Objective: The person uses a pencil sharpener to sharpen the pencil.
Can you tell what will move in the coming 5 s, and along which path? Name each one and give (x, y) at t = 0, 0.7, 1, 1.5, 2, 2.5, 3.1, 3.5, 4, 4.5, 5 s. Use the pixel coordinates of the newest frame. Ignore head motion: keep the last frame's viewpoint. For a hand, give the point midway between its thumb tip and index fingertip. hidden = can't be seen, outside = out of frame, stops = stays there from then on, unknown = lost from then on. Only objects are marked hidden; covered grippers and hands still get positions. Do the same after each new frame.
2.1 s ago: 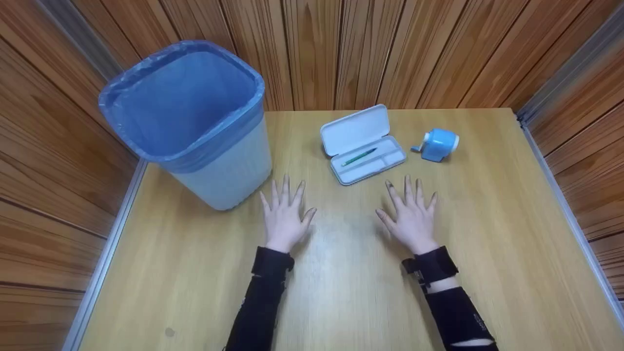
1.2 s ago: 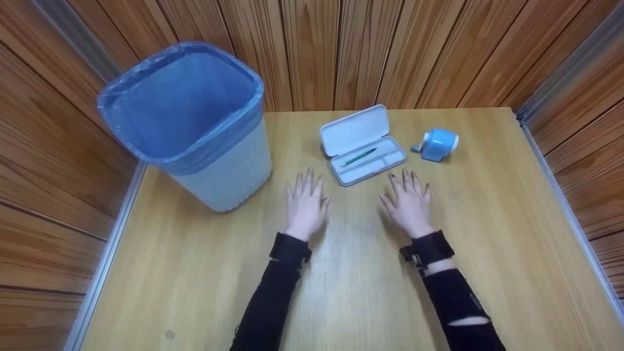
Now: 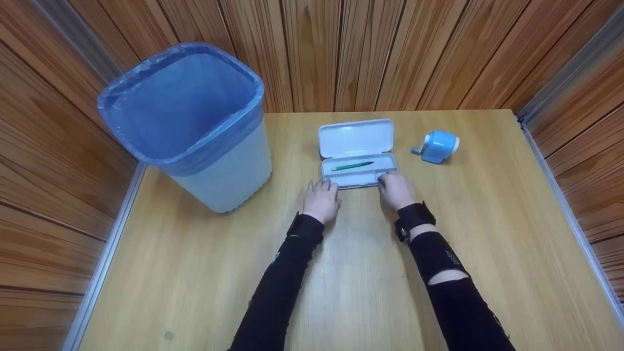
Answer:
pale hinged pencil case: (358, 154) (350, 169) stops
green pencil: (352, 166) (342, 178) (342, 178) (343, 178) (343, 178) (342, 177) (336, 182) (329, 198) (320, 203) stops
left hand: (342, 194) (324, 196) (323, 196) (332, 178) (333, 175) (332, 171) (325, 186) (319, 205) (312, 207) (309, 208) (307, 211)
right hand: (385, 184) (372, 202) (372, 202) (371, 202) (373, 203) (372, 202) (370, 203) (381, 200) (439, 150) (442, 144) (446, 146)

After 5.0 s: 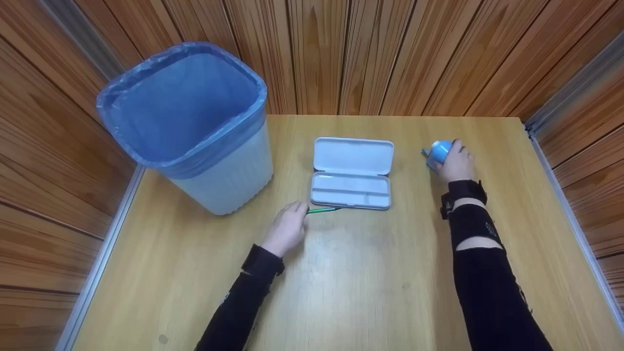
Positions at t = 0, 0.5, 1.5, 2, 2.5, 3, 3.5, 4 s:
blue hand-crank pencil sharpener: (441, 154) (438, 166) (382, 225) (385, 226) (383, 226) (388, 224) stops
right hand: (451, 153) (446, 163) (384, 223) (388, 220) (382, 221) (391, 217) (396, 214) (393, 219)

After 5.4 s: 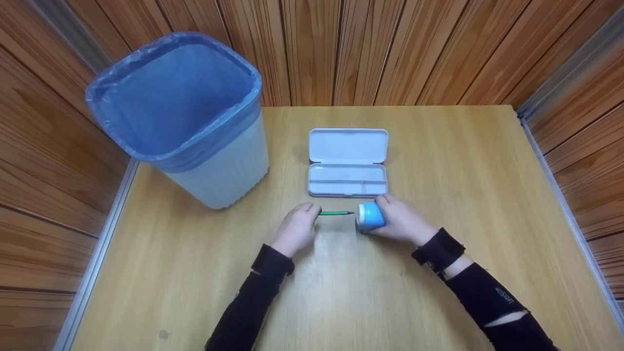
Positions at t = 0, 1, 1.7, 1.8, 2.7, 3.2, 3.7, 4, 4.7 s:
green pencil: (331, 213) (343, 213) (348, 213) (348, 213) (349, 214) (347, 217) (333, 216) stops
left hand: (320, 216) (338, 216) (344, 215) (344, 215) (347, 217) (352, 218) (383, 219) stops
right hand: (377, 218) (376, 219) (377, 220) (377, 220) (375, 220) (393, 223) (400, 241) (400, 242) (405, 233)

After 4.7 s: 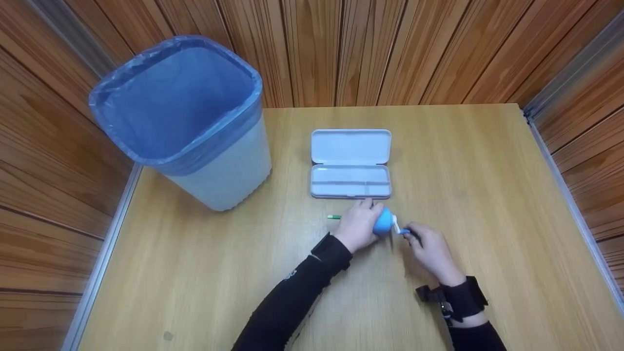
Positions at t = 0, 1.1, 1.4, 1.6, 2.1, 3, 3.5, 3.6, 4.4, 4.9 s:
right hand: (409, 235) (404, 204) (401, 207) (400, 211) (402, 224) (404, 239) (407, 247) (408, 246) (409, 213) (405, 204)

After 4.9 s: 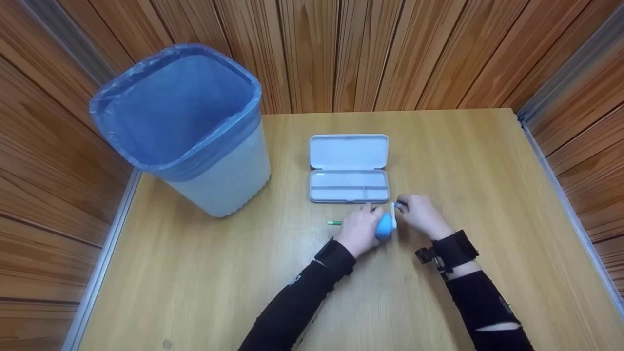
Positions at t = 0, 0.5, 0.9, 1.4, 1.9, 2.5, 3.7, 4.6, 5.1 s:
right hand: (403, 208) (400, 217) (402, 231) (401, 246) (406, 245) (406, 216) (401, 231) (408, 251) (410, 230)

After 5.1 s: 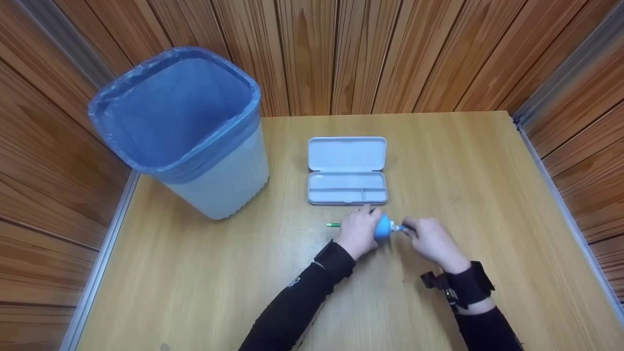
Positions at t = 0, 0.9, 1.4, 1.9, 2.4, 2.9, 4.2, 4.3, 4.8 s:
right hand: (408, 232) (401, 211) (397, 226) (401, 243) (405, 251) (407, 228) (401, 234) (401, 238) (407, 251)

